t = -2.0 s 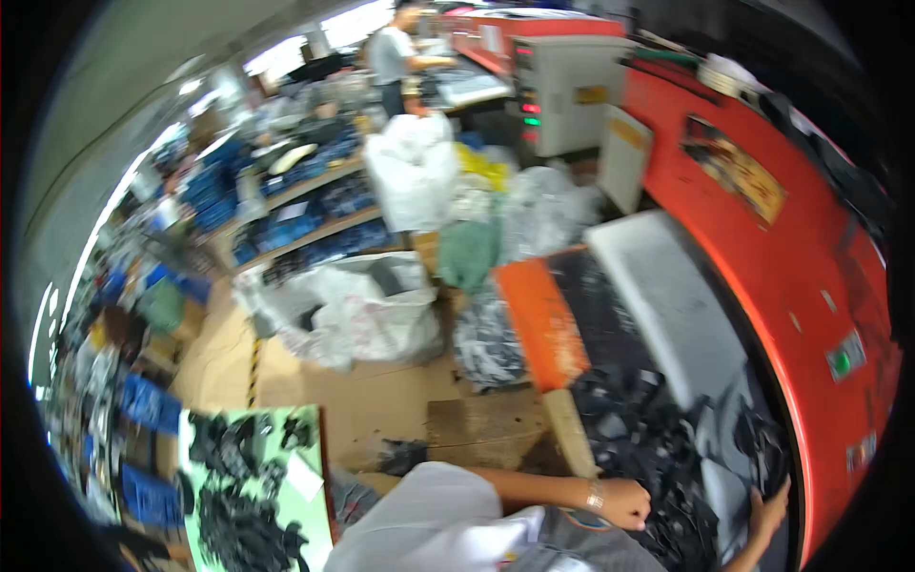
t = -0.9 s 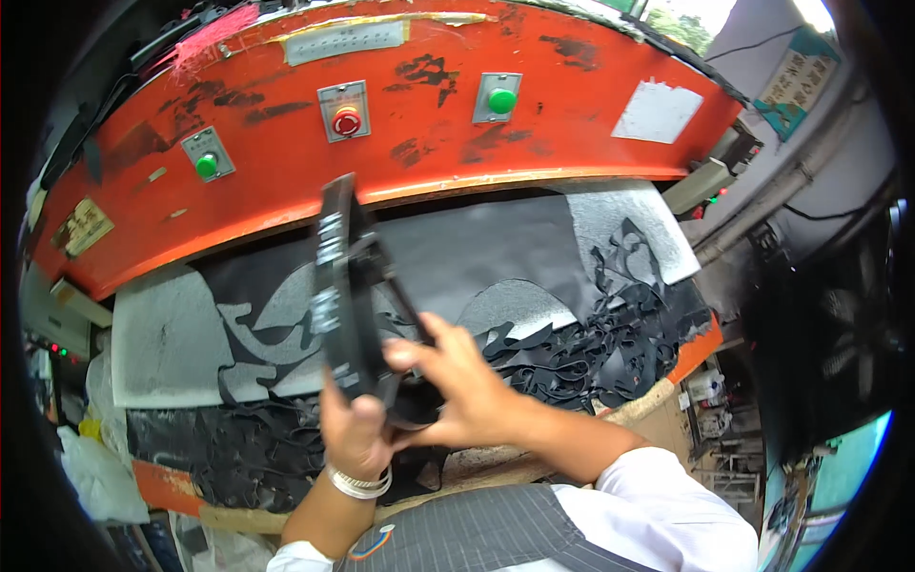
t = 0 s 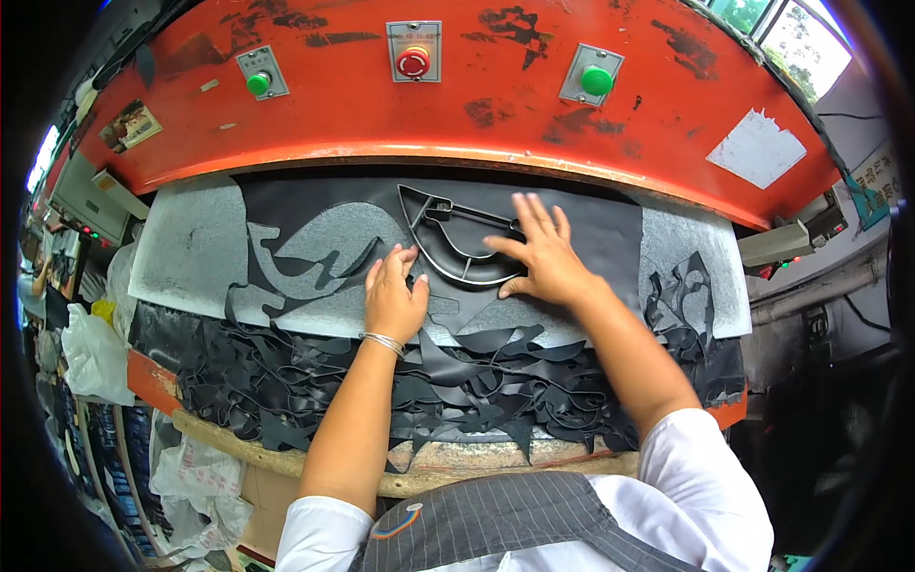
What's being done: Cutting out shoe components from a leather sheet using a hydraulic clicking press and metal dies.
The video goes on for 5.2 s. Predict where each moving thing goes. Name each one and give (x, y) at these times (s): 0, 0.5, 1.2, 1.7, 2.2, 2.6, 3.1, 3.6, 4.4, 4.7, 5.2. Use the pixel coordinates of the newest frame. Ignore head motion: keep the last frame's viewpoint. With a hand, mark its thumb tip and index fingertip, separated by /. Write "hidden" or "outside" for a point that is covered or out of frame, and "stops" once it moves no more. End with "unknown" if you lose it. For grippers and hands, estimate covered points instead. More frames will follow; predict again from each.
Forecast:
curved metal cutting die: (460, 240) (474, 245) (471, 276) (471, 276) (471, 276) (449, 261) (532, 188) (523, 225) (532, 229) (516, 241) (529, 236)
sliding press table with white cutting board: (436, 336) (436, 336) (436, 336) (434, 337) (432, 344) (449, 350) stops
left hand: (420, 281)/(409, 257) (418, 282)/(410, 261) (194, 204)/(211, 214) (410, 491)/(405, 479) (434, 485)/(415, 475) (464, 350)/(461, 319) (454, 291)/(439, 249) (438, 240)/(436, 229) (435, 238)/(431, 230) (426, 244)/(421, 235) (199, 211)/(203, 238)
right hand: (507, 295)/(494, 240) (507, 290)/(527, 264) (641, 175)/(693, 145) (458, 497)/(449, 470) (483, 476)/(483, 457) (412, 260)/(411, 257) (585, 158)/(592, 154) (573, 221)/(578, 221) (577, 283)/(599, 241) (572, 287)/(607, 244) (612, 235)/(639, 231)

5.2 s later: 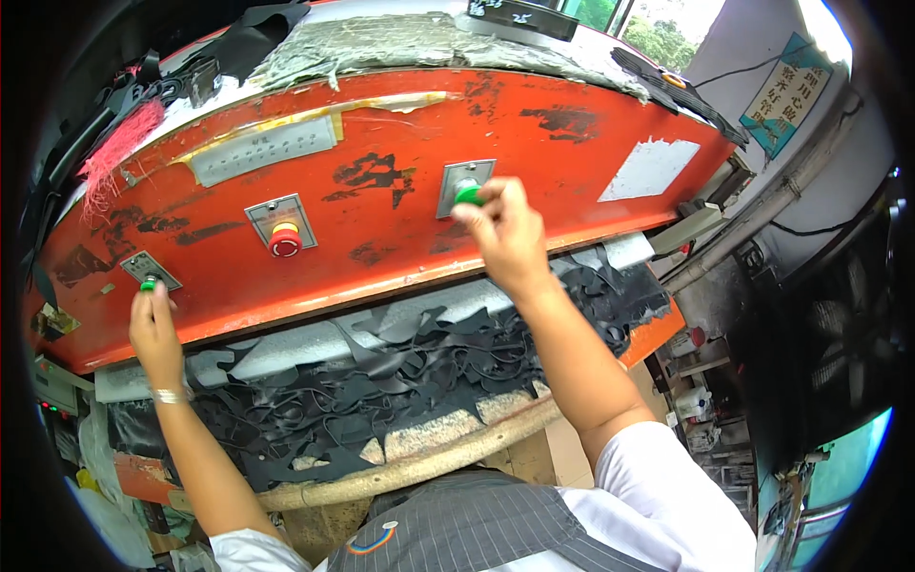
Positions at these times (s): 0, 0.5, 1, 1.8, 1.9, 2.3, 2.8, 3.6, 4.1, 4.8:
curved metal cutting die: (418, 249) (426, 240) (435, 230) (482, 193) (485, 198) (479, 209) (487, 202) (483, 208) (484, 216) hidden
sliding press table with white cutting board: (393, 383) (405, 356) (414, 350) stops
left hand: (162, 292)/(168, 316) (419, 462)/(413, 457) (386, 415)/(381, 424) (331, 259)/(326, 237) (345, 249)/(339, 226) (416, 215)/(404, 180) (428, 206)/(413, 170) (410, 200)/(406, 177) (419, 209)/(405, 198) (140, 261)/(102, 274)
right hand: (456, 218)/(480, 208) (466, 453)/(462, 440) (470, 391)/(457, 359) (486, 242)/(503, 217) (486, 246)/(504, 223) (499, 269)/(524, 229) (506, 269)/(524, 234) (510, 268)/(525, 236) (507, 278)/(525, 245) (462, 206)/(489, 181)

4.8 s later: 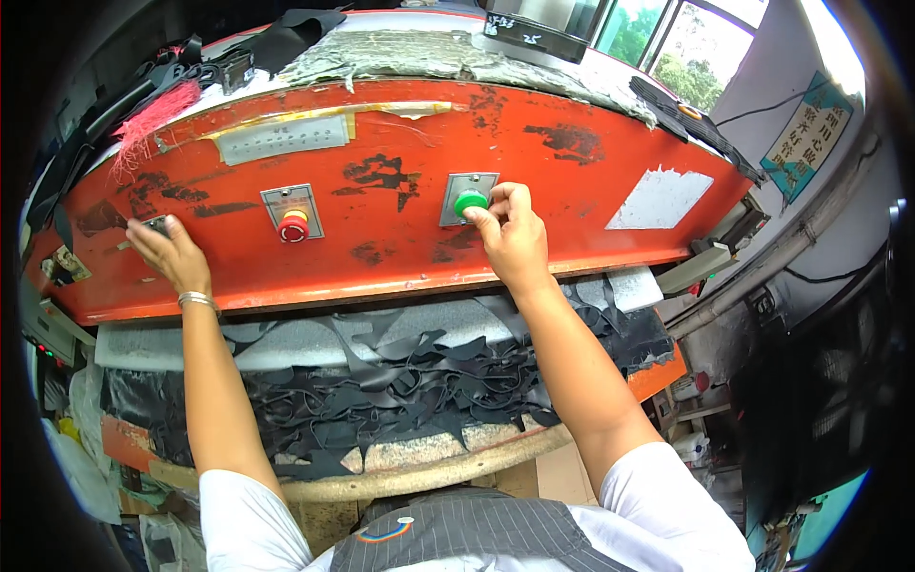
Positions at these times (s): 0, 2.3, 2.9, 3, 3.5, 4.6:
curved metal cutting die: hidden (523, 357) (311, 559) outside outside (370, 512)
curved black leather cut pieces: hidden (513, 326) outside outside outside outside
left hand: (165, 221)/(128, 225) (474, 293)/(503, 340) outside outside outside outside
right hand: (467, 218)/(495, 197) (574, 365)/(569, 355) outside outside outside (387, 567)/(376, 538)

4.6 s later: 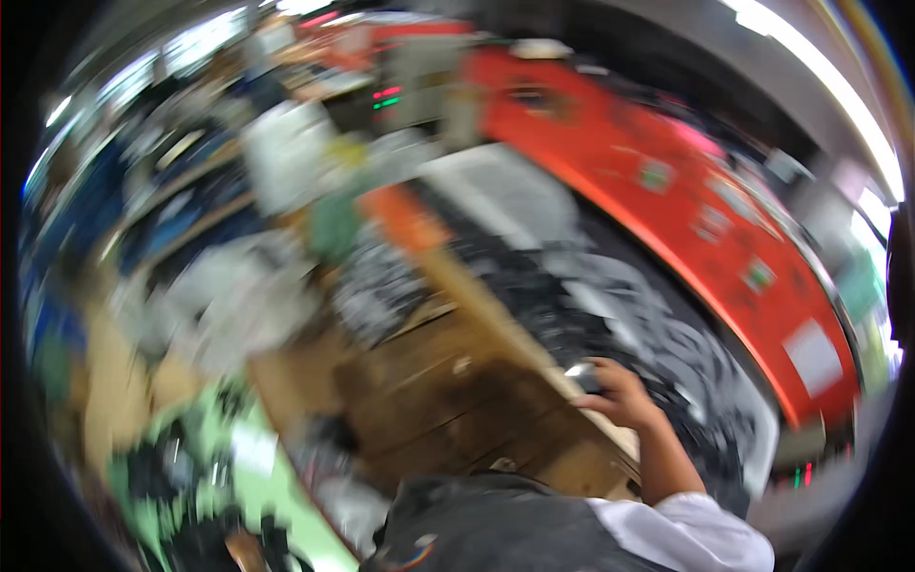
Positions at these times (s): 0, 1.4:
curved metal cutting die: (586, 378) (601, 350)
left hand: (242, 514)/(236, 516) (551, 274)/(556, 260)
right hand: (575, 407)/(589, 387) (736, 163)/(745, 153)

